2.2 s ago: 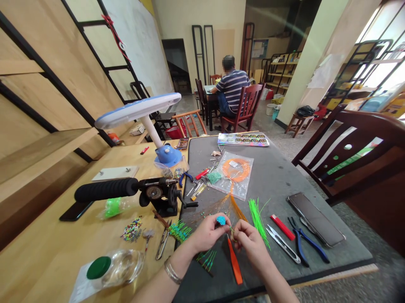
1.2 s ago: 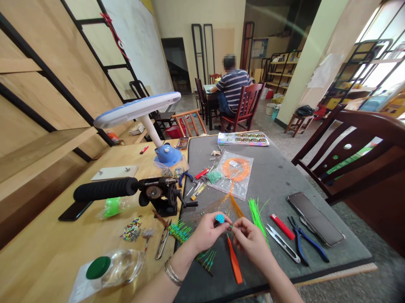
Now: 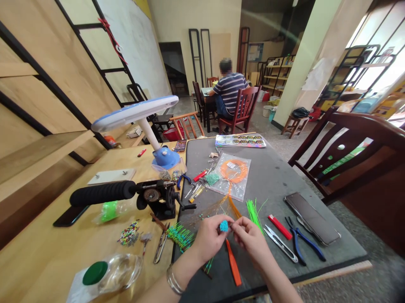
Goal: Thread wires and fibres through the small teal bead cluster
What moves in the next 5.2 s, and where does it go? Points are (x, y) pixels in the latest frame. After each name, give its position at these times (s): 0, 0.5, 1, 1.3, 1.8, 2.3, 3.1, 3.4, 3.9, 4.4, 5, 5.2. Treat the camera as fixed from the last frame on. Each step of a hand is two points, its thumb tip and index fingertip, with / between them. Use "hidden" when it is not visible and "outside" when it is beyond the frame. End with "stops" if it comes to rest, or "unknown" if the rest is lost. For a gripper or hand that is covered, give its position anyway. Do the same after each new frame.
teal bead cluster: (223, 226) (216, 218) (218, 222) (219, 223) (216, 219) (223, 226) (217, 216) (217, 217) (218, 217) (211, 213) (212, 216) (212, 218)
orange-handled needle tool: (234, 265) (234, 265) (234, 265) (234, 265) (234, 265) (234, 265) (234, 265) (234, 265) (234, 265) (234, 266) (240, 240) (238, 237)
left hand: (230, 228)/(236, 224) (230, 226)/(230, 220) (229, 226)/(230, 230) (227, 229)/(231, 229) (228, 223)/(227, 229) (233, 228)/(234, 232) (230, 219)/(229, 225) (231, 221)/(228, 228) (232, 222)/(228, 229) (224, 216)/(222, 221) (226, 218)/(223, 224) (226, 220)/(224, 226)
right hand: (232, 222)/(235, 229) (231, 224)/(233, 231) (241, 225)/(241, 230) (241, 228)/(241, 233) (243, 227)/(242, 232) (234, 228)/(235, 236) (236, 226)/(233, 228) (229, 225)/(229, 231) (230, 227)/(231, 235) (227, 243)/(234, 249) (238, 239)/(238, 243) (239, 235)/(235, 244)

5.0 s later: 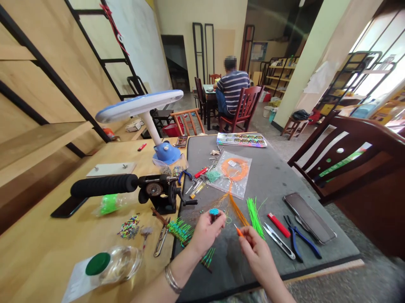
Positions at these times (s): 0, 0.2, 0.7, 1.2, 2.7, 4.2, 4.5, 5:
teal bead cluster: (214, 212) (214, 214) (217, 215) (219, 217) (220, 217) (246, 252) (240, 248) (233, 238)
orange-handled needle tool: (241, 236) (240, 233) (239, 232) (240, 231) (240, 231) (275, 274) (272, 273) (265, 252)
left hand: (228, 214)/(225, 220) (228, 216)/(226, 222) (231, 219)/(227, 224) (233, 221)/(229, 228) (233, 219)/(230, 224) (261, 262)/(263, 261) (253, 259)/(252, 260) (247, 248)/(246, 250)
right hand: (239, 235)/(239, 239) (240, 231)/(235, 239) (237, 232)/(232, 225) (239, 231)/(232, 224) (239, 230)/(234, 230) (263, 268)/(255, 267) (261, 265)/(255, 270) (260, 249)/(253, 246)

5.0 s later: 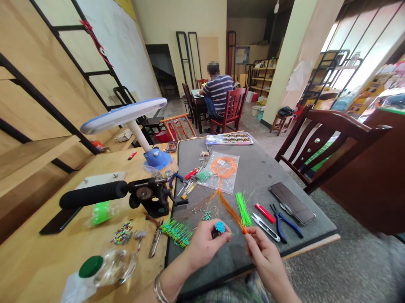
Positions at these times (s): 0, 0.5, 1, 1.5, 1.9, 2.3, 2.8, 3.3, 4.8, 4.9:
teal bead cluster: (220, 227) (213, 223) (215, 222) (214, 218) (214, 218) (217, 219) (222, 227) (224, 223) (220, 225) (221, 225)
orange-handled needle tool: (247, 236) (234, 245) stops
blue-handled long-nose pliers: (282, 222) (282, 222) (279, 219) (250, 239) (242, 242) (248, 239) (245, 233) (284, 220) stops
left hand: (232, 234)/(231, 237) (226, 229)/(226, 233) (228, 227)/(227, 231) (229, 222)/(229, 228) (228, 222)/(228, 227) (232, 227)/(231, 225) (235, 234)/(234, 236) (236, 230)/(234, 232) (232, 233)/(230, 232) (233, 232)/(231, 233)
right hand: (245, 234)/(240, 234) (260, 229)/(257, 223) (279, 225)/(285, 219) (250, 247)/(247, 230) (246, 250)/(240, 235) (245, 245)/(242, 239) (245, 239)/(242, 235) (281, 224)/(286, 219) (234, 236)/(233, 244) (236, 235)/(235, 245)

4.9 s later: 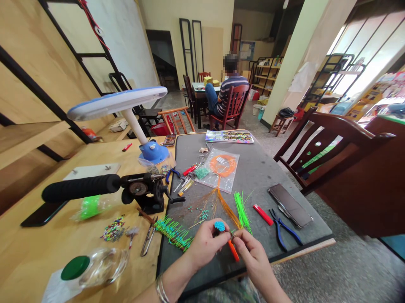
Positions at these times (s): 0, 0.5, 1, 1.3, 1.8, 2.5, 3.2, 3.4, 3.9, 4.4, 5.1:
red lighter: (263, 215) (263, 215) (259, 211) (259, 208) (239, 231) (239, 231) (250, 219) (262, 211) (263, 215) (264, 219) (264, 219)
thin green fibre: (232, 234) (238, 228) (231, 222) (230, 221) (233, 226) (233, 226) (232, 227) (231, 226) (229, 224) (227, 223) (225, 227)
left hand: (232, 235)/(229, 235) (232, 230)/(229, 236) (227, 224)/(227, 228) (226, 223)/(227, 228) (228, 228)/(231, 233) (228, 229)/(231, 233) (227, 228)/(229, 234) stops
right hand: (234, 237)/(233, 247) (248, 229)/(247, 236) (260, 214)/(257, 211) (254, 209)/(252, 212) (239, 217)/(237, 237) (238, 217)/(235, 237) (253, 215)/(246, 223) (261, 213)/(259, 212) (251, 219)/(251, 209) (233, 226)/(226, 225) (229, 231)/(224, 228)

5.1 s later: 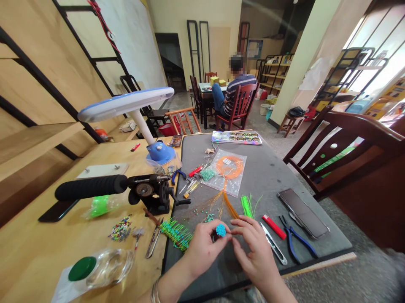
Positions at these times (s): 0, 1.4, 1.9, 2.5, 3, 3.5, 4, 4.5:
teal bead cluster: (220, 231) (221, 232) (218, 235) (216, 237) (187, 239) (172, 251) (185, 272) (197, 274)
left hand: (232, 234)/(232, 238) (229, 235)/(232, 237) (228, 243)/(227, 246) (224, 246)/(224, 248) (196, 242)/(195, 247) (183, 252)/(182, 257) (192, 275)/(192, 275) (195, 268)/(202, 268)
right hand: (236, 239)/(230, 235) (236, 237)/(232, 240) (233, 240)/(227, 241) (233, 244)/(227, 244) (218, 259)/(217, 261) (210, 268)/(207, 271) (205, 251)/(199, 250) (209, 265)/(207, 272)

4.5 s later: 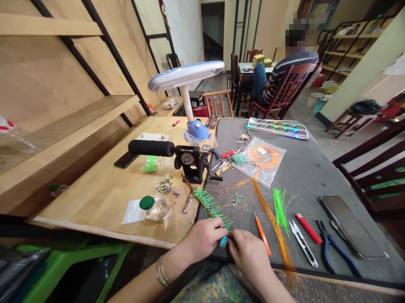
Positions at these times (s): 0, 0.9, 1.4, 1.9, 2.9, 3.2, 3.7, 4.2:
teal bead cluster: (223, 242) (210, 225) (214, 244) (221, 256) (245, 283) (245, 298) (238, 270) (254, 261)
orange-handled needle tool: (263, 236) (263, 236) (262, 233) (303, 224) (307, 214) (314, 223) (333, 251) (333, 251)
left hand: (222, 236)/(228, 239) (206, 219)/(216, 218) (222, 247)/(222, 252) (229, 261)/(232, 259) (263, 302)/outside outside (265, 291)/(259, 283) (287, 286)/(273, 277)
right hand: (235, 239)/(232, 243) (241, 249)/(240, 256) (262, 235)/(267, 238) (298, 223)/(301, 230) (292, 208)/(293, 212) (286, 201)/(291, 198) (287, 212)/(287, 220) (274, 263)/(278, 266)

